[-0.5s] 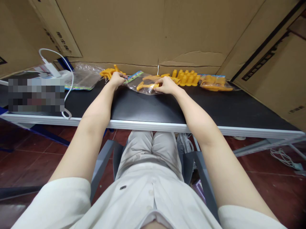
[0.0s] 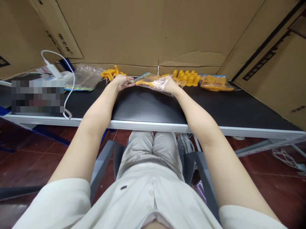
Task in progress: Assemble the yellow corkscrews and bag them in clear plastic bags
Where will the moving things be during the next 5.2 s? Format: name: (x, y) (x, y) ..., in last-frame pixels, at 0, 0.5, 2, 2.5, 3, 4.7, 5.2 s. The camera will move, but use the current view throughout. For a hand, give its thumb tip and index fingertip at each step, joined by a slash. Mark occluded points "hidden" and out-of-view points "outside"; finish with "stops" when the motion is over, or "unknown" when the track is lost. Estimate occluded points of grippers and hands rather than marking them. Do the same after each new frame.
clear plastic bag with colorful header: (151, 83) (152, 83) (143, 87) stops
assembled yellow corkscrew: (145, 83) (144, 83) (138, 91) (131, 91) (132, 92) (133, 91) (136, 91)
assembled yellow corkscrew: hidden hidden (153, 77) (154, 79) (155, 81) (163, 80) (147, 83)
left hand: (132, 84)/(133, 77) (134, 84)/(136, 78) (129, 87)/(133, 86) (123, 82)/(123, 79) (125, 85)/(126, 82) (125, 85)/(126, 82) unknown
right hand: (146, 87)/(150, 85) (146, 89)/(150, 84) (147, 93)/(148, 89) (165, 81)/(160, 76) (165, 83)/(160, 80) (167, 83)/(173, 79) (155, 90)/(156, 88)

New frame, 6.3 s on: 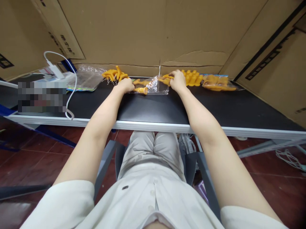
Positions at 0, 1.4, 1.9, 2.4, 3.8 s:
assembled yellow corkscrew: (167, 78) (167, 79) (163, 87) (161, 84) (153, 84)
right hand: (171, 81)/(167, 77) (165, 80)/(165, 69) (171, 93)/(170, 91) (166, 88)/(165, 84) (156, 90)/(154, 85)

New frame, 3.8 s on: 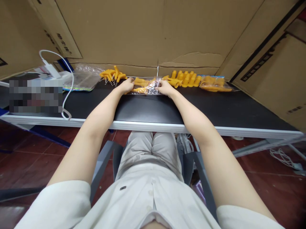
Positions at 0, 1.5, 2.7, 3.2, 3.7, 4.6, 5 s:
assembled yellow corkscrew: (168, 79) (163, 85) (158, 86) (153, 84) (151, 90) hidden hidden
assembled yellow corkscrew: (176, 83) (176, 83) (176, 83) (176, 83) (176, 83) (167, 83) (172, 86)
left hand: (133, 83)/(133, 80) (135, 82)/(133, 78) (138, 83)/(136, 79) (140, 84)/(138, 79) (141, 75)/(144, 82) (138, 77)/(139, 78) (137, 77)/(136, 77)
right hand: (154, 90)/(152, 85) (165, 91)/(161, 84) (160, 90)/(160, 87) (156, 89)/(155, 86) (151, 90)/(151, 86) (169, 84)/(168, 79) (170, 84)/(173, 78)

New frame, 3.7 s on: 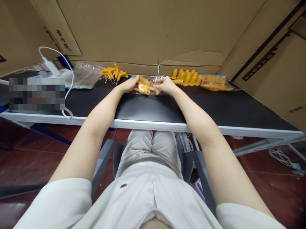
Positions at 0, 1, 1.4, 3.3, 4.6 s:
assembled yellow corkscrew: (177, 82) (168, 81) (173, 85) (157, 87) (153, 85)
left hand: (141, 73)/(145, 80) (139, 75)/(139, 76) (137, 75)/(137, 76) (148, 78)/(148, 74) (138, 75)/(141, 73)
right hand: (152, 88)/(152, 85) (170, 82)/(168, 78) (171, 83)/(174, 77) (157, 87)/(156, 82) (156, 83)/(156, 82)

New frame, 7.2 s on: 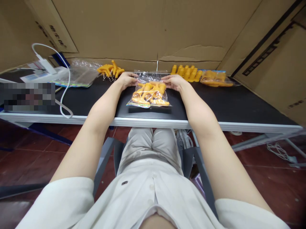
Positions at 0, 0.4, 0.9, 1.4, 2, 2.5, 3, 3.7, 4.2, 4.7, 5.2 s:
clear plastic bag with colorful header: (150, 92) (150, 93) (144, 94) (145, 94) (169, 60) (234, 61) (228, 66) (220, 73) stops
left hand: (139, 81)/(138, 78) (138, 83)/(137, 82) (136, 83)/(137, 84) (139, 74)/(144, 76) (127, 73)/(130, 67) (129, 76)/(132, 71) (131, 79)/(134, 73) (132, 80)/(137, 78) (130, 78)/(132, 75) (122, 72)/(111, 79) (128, 74)/(117, 70)
right hand: (163, 83)/(162, 79) (166, 85)/(163, 82) (155, 85)/(160, 83) (151, 83)/(154, 83) (181, 53)/(179, 55) (213, 50)/(209, 51) unknown

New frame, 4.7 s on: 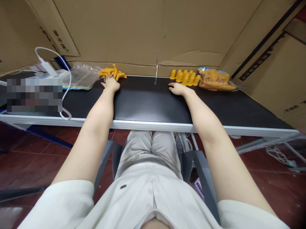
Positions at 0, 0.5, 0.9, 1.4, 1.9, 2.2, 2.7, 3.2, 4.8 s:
yellow corkscrew handle with metal spiral: hidden hidden (117, 74) (119, 75) (130, 80) (135, 80) (137, 80) (136, 80) (143, 82)
left hand: (123, 75)/(112, 82) (128, 77)/(117, 74) (126, 81)/(119, 79) (115, 67)/(114, 69) (132, 72)/(130, 72) (135, 87)/(136, 85) (139, 85)/(140, 85) (134, 85)/(136, 81) (139, 86)/(140, 80)
right hand: (169, 89)/(168, 85) (170, 88)/(167, 84) (169, 88)/(168, 84) (170, 88)/(167, 85) (169, 89)/(167, 84) (169, 88)/(168, 84) (170, 88)/(167, 84) (169, 88)/(168, 85) (182, 83)/(182, 74)

